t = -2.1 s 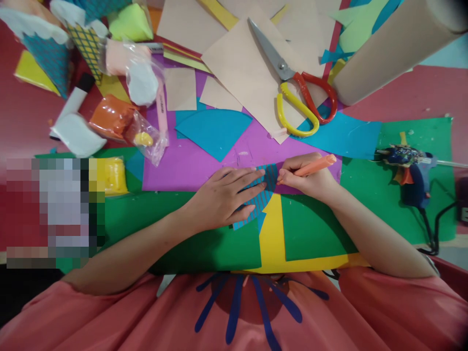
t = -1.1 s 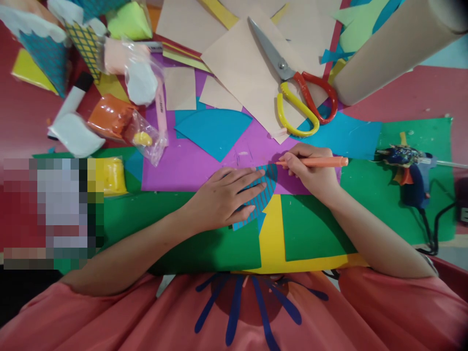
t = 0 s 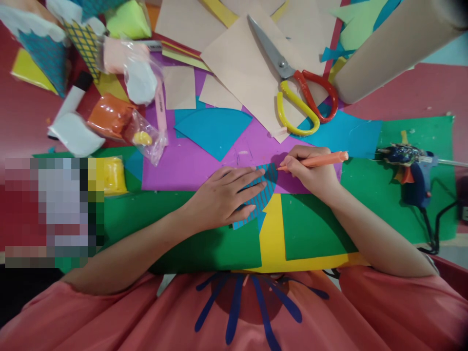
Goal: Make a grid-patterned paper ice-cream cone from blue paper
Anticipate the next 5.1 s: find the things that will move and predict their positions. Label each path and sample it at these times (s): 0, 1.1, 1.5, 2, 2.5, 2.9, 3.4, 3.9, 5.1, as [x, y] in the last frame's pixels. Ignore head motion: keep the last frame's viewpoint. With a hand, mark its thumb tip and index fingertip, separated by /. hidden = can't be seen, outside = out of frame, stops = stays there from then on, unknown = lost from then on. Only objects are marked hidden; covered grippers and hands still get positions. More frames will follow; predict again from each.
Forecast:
orange marker pen: [314, 162] [304, 167] [300, 186] [301, 194] [309, 161] [305, 161] [304, 162] [304, 162] [300, 162]
blue paper sector with orange lines: [253, 193] [249, 188] [240, 164] [234, 167] [246, 181] [246, 182] [246, 182] [246, 182] hidden
left hand: [253, 203]/[265, 185] [245, 195]/[262, 180] [241, 187]/[254, 172] [247, 185]/[253, 164] [254, 201]/[265, 183] stops
right hand: [284, 158]/[289, 173] [279, 165]/[269, 146] [276, 180]/[263, 166] [276, 195]/[260, 182] [286, 152]/[285, 160] [281, 153]/[280, 162] [280, 154]/[279, 162] [280, 154]/[280, 164] [275, 155]/[276, 163]

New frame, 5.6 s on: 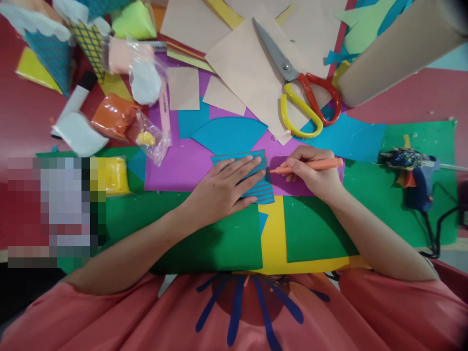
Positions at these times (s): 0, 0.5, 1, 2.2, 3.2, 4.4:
orange marker pen: [308, 166] [308, 167] [307, 171] [312, 168] [309, 172] [318, 164]
blue paper sector with orange lines: [246, 175] [247, 175] [248, 174] [245, 166] [244, 164] [251, 173]
left hand: [255, 195]/[263, 172] [256, 198]/[263, 177] [256, 198]/[264, 176] [255, 198]/[264, 173] [255, 198]/[264, 176] [257, 206]/[268, 182]
right hand: [282, 158]/[283, 171] [279, 161]/[278, 169] [278, 166]/[279, 176] [281, 164]/[281, 175] [280, 168]/[282, 181] [290, 157]/[286, 169]

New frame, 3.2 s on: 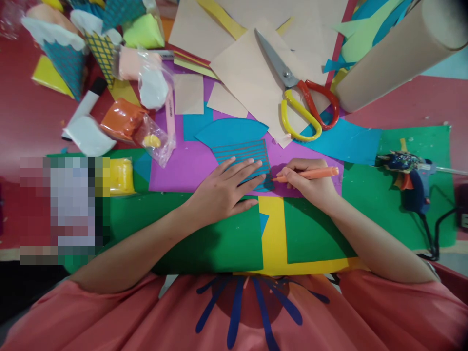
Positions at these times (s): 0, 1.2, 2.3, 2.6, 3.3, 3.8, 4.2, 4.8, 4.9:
orange marker pen: [309, 175] [317, 167] [310, 167] [311, 166] [313, 165] [312, 168] [315, 166] [311, 169] [311, 170]
blue paper sector with orange lines: [246, 166] [252, 175] [261, 190] [261, 190] [261, 188] [259, 183] stops
right hand: [280, 171]/[282, 183] [290, 160]/[286, 171] [283, 159]/[281, 169] [284, 158]/[283, 170] [285, 157]/[285, 169] [283, 162]/[286, 175] [288, 158]/[287, 172] [283, 162]/[286, 175] [283, 163]/[286, 176]

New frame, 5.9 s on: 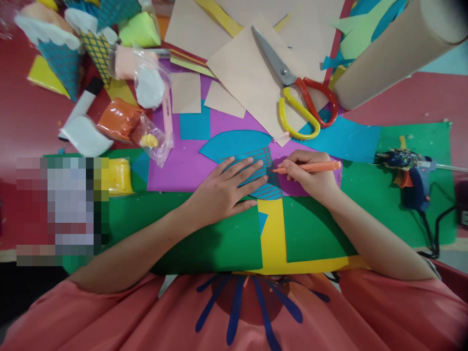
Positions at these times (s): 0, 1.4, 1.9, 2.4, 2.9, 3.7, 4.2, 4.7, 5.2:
blue paper sector with orange lines: [252, 175] [247, 169] [247, 169] [247, 169] [247, 169] [247, 169] [258, 187] stops
left hand: [256, 200]/[267, 179] [255, 200]/[267, 180] [256, 200]/[267, 180] [256, 200]/[267, 180] [255, 199]/[267, 179] [256, 200]/[266, 180] [261, 217]/[270, 192] stops
right hand: [281, 162]/[283, 174] [280, 163]/[283, 175] [281, 164]/[284, 178] [282, 168]/[286, 181] [283, 173]/[289, 187] [286, 166]/[290, 180] [280, 162]/[276, 162] [275, 166]/[274, 168] [274, 167]/[274, 172]

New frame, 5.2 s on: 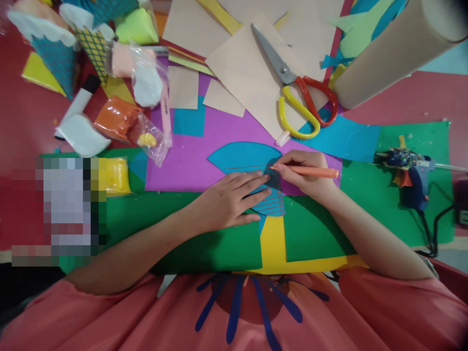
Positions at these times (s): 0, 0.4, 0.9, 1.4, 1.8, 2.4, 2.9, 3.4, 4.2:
blue paper sector with orange lines: [258, 187] [258, 187] [258, 187] [255, 180] [255, 181] [255, 181] [255, 181] [252, 173] [251, 172]
left hand: [259, 216]/[269, 192] [260, 216]/[270, 192] [258, 213]/[270, 191] [257, 209]/[268, 185] [258, 209]/[269, 184] [259, 209]/[268, 185] [258, 208]/[268, 185] [255, 200]/[264, 175] [256, 204]/[265, 184]
right hand: [274, 167]/[273, 171] [275, 166]/[274, 172] [278, 165]/[279, 172] [274, 166]/[274, 170] [275, 169]/[277, 177] [275, 173]/[285, 183] [277, 173]/[285, 184] [277, 165]/[279, 175] [275, 172]/[284, 183]

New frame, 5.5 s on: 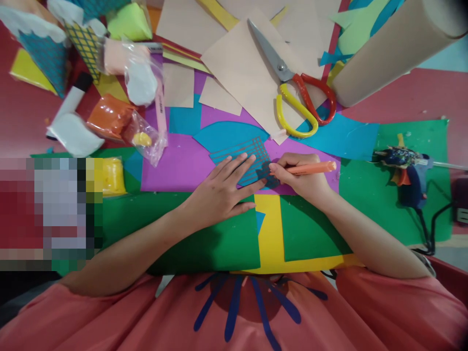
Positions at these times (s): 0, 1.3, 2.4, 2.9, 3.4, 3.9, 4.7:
orange marker pen: [305, 170] [314, 162] [295, 198] [330, 168] [311, 162] [312, 155] [304, 154]
blue paper sector with orange lines: [244, 164] [244, 165] [251, 173] [261, 177] stops
plain blue paper sector: [229, 136] [229, 136] [222, 127] stops
left hand: [253, 203]/[266, 183] [254, 203]/[264, 182] [235, 165]/[235, 134] [249, 192]/[259, 175] [253, 195]/[262, 176] [255, 182]/[264, 167] [254, 185]/[264, 169]
right hand: [266, 164]/[280, 179] [271, 167]/[285, 180] [266, 189]/[254, 176] [310, 152]/[287, 148] [284, 159]/[283, 152] [285, 151]/[280, 146] [276, 153]/[279, 154]

